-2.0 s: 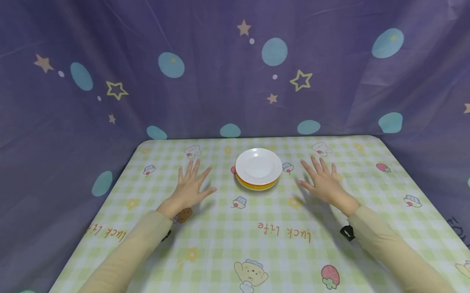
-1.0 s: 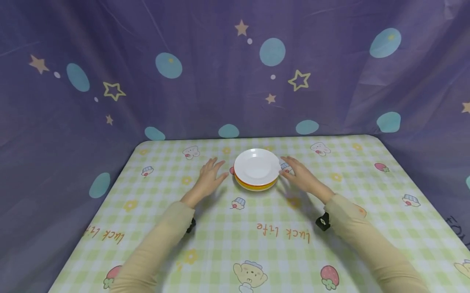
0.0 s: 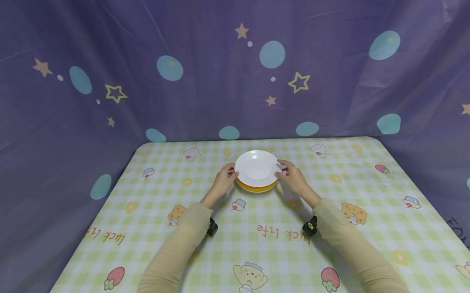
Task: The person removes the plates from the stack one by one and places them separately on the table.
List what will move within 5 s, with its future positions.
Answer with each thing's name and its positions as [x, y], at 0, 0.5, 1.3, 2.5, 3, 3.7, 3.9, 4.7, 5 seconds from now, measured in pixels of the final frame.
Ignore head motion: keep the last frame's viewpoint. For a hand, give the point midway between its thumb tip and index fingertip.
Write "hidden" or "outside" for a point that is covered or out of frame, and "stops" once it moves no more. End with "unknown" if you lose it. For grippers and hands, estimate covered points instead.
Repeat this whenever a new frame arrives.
white plate: [257, 168] [257, 168] [260, 168] [280, 162] [298, 163] [307, 171] [309, 172] [311, 175] [312, 175]
right hand: [271, 166] [272, 166] [275, 166] [297, 161] [315, 163] [323, 169] [324, 171] stops

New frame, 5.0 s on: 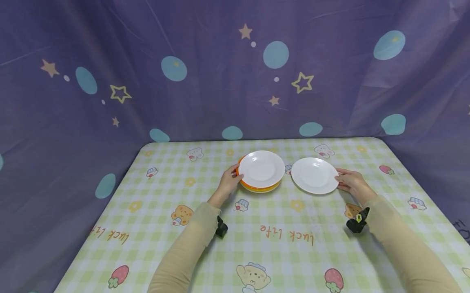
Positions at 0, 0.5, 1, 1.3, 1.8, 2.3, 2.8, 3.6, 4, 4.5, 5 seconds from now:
right hand: [330, 174] [333, 175] [326, 166] [307, 166] [289, 164] [280, 164] [276, 165] [276, 168] [276, 168] [279, 167] [282, 168]

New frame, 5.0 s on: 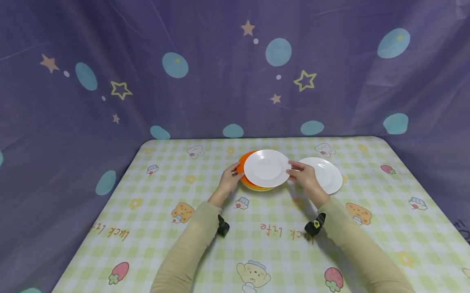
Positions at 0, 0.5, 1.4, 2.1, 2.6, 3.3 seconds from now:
white plate: [267, 168] [269, 168] [281, 164] [296, 164] [306, 164] [321, 163]
right hand: [283, 166] [286, 166] [299, 162] [314, 163] [322, 162] [336, 163]

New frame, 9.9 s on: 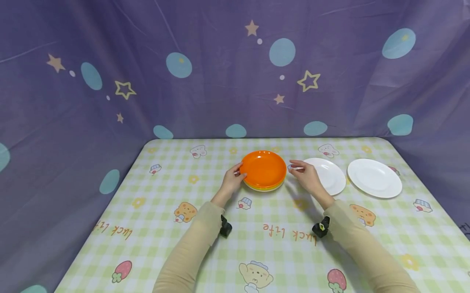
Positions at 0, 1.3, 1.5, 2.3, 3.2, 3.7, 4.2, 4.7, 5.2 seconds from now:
orange plate: [264, 168] [263, 169] [263, 168] [265, 169] [273, 166] [282, 170] [294, 179] [303, 191] [314, 204]
right hand: [285, 165] [277, 168] [277, 168] [282, 168] [291, 166] [300, 168] [311, 173] [317, 180] [326, 187]

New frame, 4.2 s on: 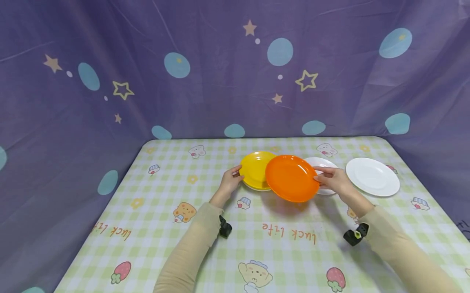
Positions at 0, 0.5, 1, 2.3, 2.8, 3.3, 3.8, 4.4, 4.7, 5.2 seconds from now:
orange plate: [292, 178] [301, 190] [313, 203] [333, 228] stops
right hand: [309, 172] [315, 179] [324, 186] [332, 202] [333, 204] [333, 205] [331, 198] [310, 184] [299, 179] [288, 172]

